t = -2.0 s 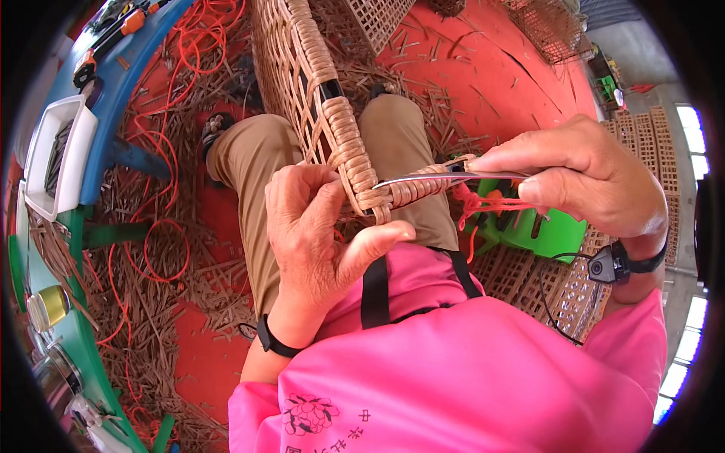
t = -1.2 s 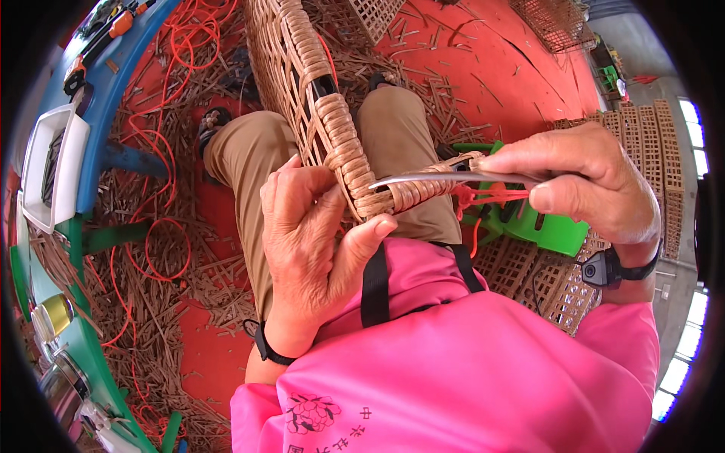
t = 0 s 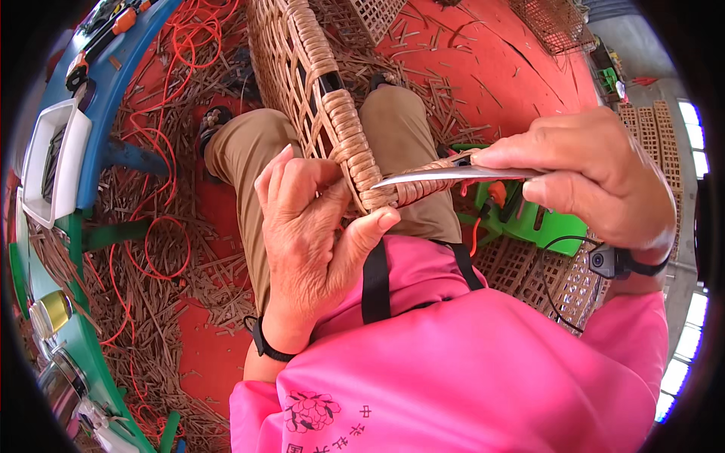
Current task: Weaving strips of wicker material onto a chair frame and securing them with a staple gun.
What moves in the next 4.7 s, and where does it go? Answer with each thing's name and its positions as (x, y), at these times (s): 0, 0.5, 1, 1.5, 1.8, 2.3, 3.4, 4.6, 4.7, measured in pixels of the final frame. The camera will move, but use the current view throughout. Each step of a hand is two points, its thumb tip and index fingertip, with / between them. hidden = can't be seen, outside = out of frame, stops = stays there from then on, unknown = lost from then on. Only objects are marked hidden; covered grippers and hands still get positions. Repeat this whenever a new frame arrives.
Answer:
metal weaving tool with red cord: (470, 172) (470, 204) (466, 210) (461, 214) (467, 208) (465, 207) (474, 180) (483, 161) (484, 162)
left hand: (396, 223)/(359, 186) (399, 216)/(355, 196) (401, 217)/(356, 197) (404, 218)/(352, 203) (404, 219)/(352, 204) (396, 214)/(345, 206) (400, 218)/(347, 208) stops
right hand: (529, 202)/(489, 157) (540, 235)/(494, 184) (525, 242)/(497, 190) (516, 255)/(492, 197) (517, 245)/(493, 195) (508, 244)/(490, 198) (524, 208)/(491, 171) (535, 166)/(491, 140) (535, 166)/(490, 136)

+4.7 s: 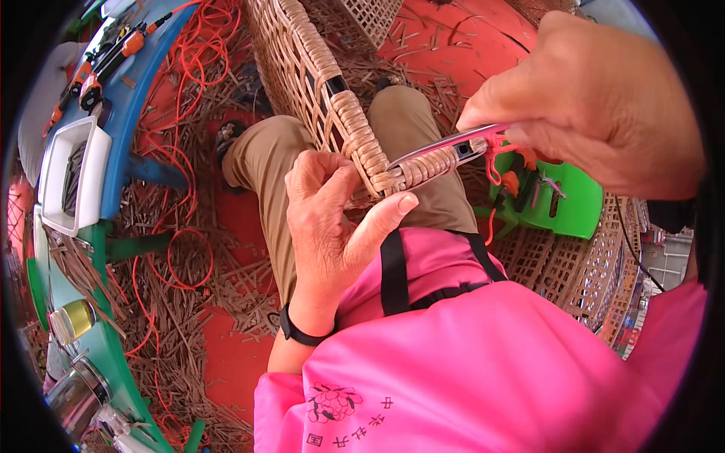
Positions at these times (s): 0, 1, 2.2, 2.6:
woven wicker chair frame: (324, 93) (314, 72) (299, 65) (296, 56)
metal weaving tool with red cord: (476, 134) (436, 183) (437, 190) (431, 193)
left hand: (412, 202)/(361, 201) (416, 203)/(361, 178) (394, 177)/(355, 172) (375, 173)/(348, 166)
right hand: (521, 130)/(478, 111) (480, 228)/(469, 172) (451, 231)/(449, 180) (448, 237)/(447, 186)

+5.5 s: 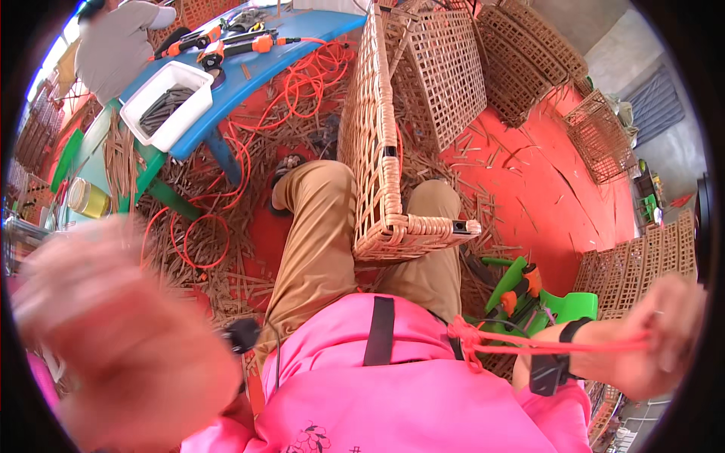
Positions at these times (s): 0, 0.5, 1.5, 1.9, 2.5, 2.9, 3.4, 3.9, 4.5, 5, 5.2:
woven wicker chair frame: (377, 149) (377, 139) (384, 149) (381, 148) (382, 150) (382, 149) (381, 146) (381, 135) stops
metal weaving tool with red cord: (671, 323) (522, 223) (473, 254) (477, 244) (479, 207) (468, 210) (457, 258) (440, 245) (481, 249) (474, 238) (477, 233)
left hand: (111, 375)/(97, 285) (404, 247)/(374, 214) (410, 263)/(396, 235) (411, 264)/(395, 236) (408, 261)/(398, 237) (414, 263)/(395, 235) (417, 258)/(392, 228) (429, 237)/(396, 214) (420, 235)/(393, 227) (419, 240)/(394, 231) (420, 242)/(395, 232)

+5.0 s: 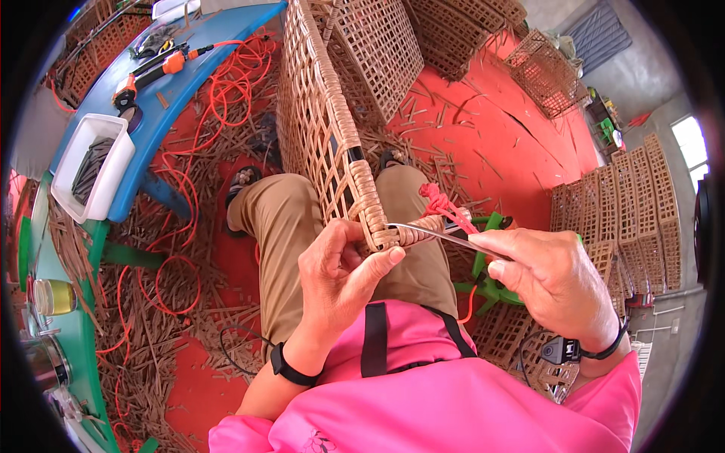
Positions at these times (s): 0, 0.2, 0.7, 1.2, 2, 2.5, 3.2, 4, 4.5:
metal weaving tool with red cord: (462, 241) (465, 235) (469, 226) (462, 197) (429, 250) (426, 247) (459, 279) (459, 237) (457, 268)
left hand: (398, 250)/(368, 245) (400, 251)/(369, 246) (402, 252)/(369, 246) (400, 253)/(369, 248) (407, 251)/(365, 220) (396, 225)/(363, 226) (393, 236)/(361, 238) (371, 264)/(333, 227) (388, 254)/(359, 226)
right hand: (491, 269)/(479, 239) (494, 255)/(479, 226) (505, 244)/(481, 221) (497, 199)/(475, 204) (468, 299)/(455, 248) (455, 284)/(448, 240) (475, 319)/(470, 265) (482, 275)/(468, 252) (461, 313)/(460, 267)

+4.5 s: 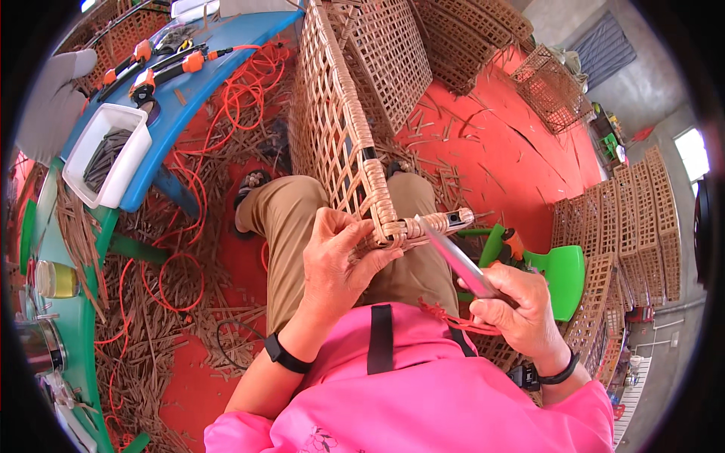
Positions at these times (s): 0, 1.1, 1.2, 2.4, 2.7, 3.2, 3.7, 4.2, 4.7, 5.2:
woven wicker chair frame: (343, 145) (342, 142) (341, 142) (338, 138) (341, 139) (351, 145) (348, 158) (347, 165) stops
metal weaving tool with red cord: (462, 265) (452, 275) (451, 274) (435, 261) (437, 261) (473, 245) (449, 226) (442, 217) (443, 214) (442, 223)
left hand: (397, 253)/(370, 226) (397, 249)/(368, 233) (397, 249)/(368, 233) (402, 237)/(370, 224) (400, 237)/(378, 219) (396, 250)/(380, 223) (398, 269)/(365, 241) stops
right hand: (466, 308)/(465, 265) (469, 310)/(456, 263) (473, 309)/(457, 264) (445, 290)/(439, 246) (450, 292)/(440, 245) (499, 261)/(488, 237) (481, 237)/(471, 213) (480, 214)/(472, 194) (472, 211)/(470, 201) (462, 216)/(471, 230)

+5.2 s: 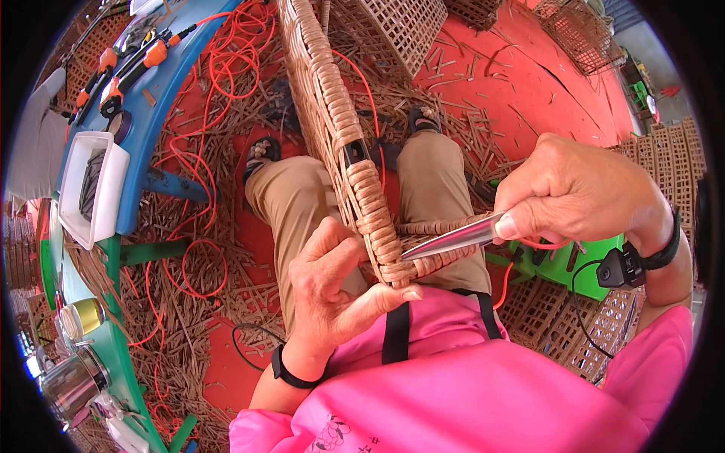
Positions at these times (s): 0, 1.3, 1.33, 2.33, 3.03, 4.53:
woven wicker chair frame: (342, 151) (334, 132) (333, 133) (323, 127) (335, 129) (344, 131)
metal weaving tool with red cord: (473, 234) (494, 257) (494, 257) (457, 268) (464, 259) (501, 247)
left hand: (418, 293)/(379, 252) (426, 279)/(386, 245) (426, 279)/(387, 244) (416, 254)/(371, 246) (424, 233)/(382, 232) (412, 257)/(379, 232)
right hand: (501, 231)/(512, 243) (544, 293)/(517, 249) (543, 294)/(517, 251) (499, 311)/(474, 271) (491, 302)/(486, 259) (516, 304)/(507, 246)

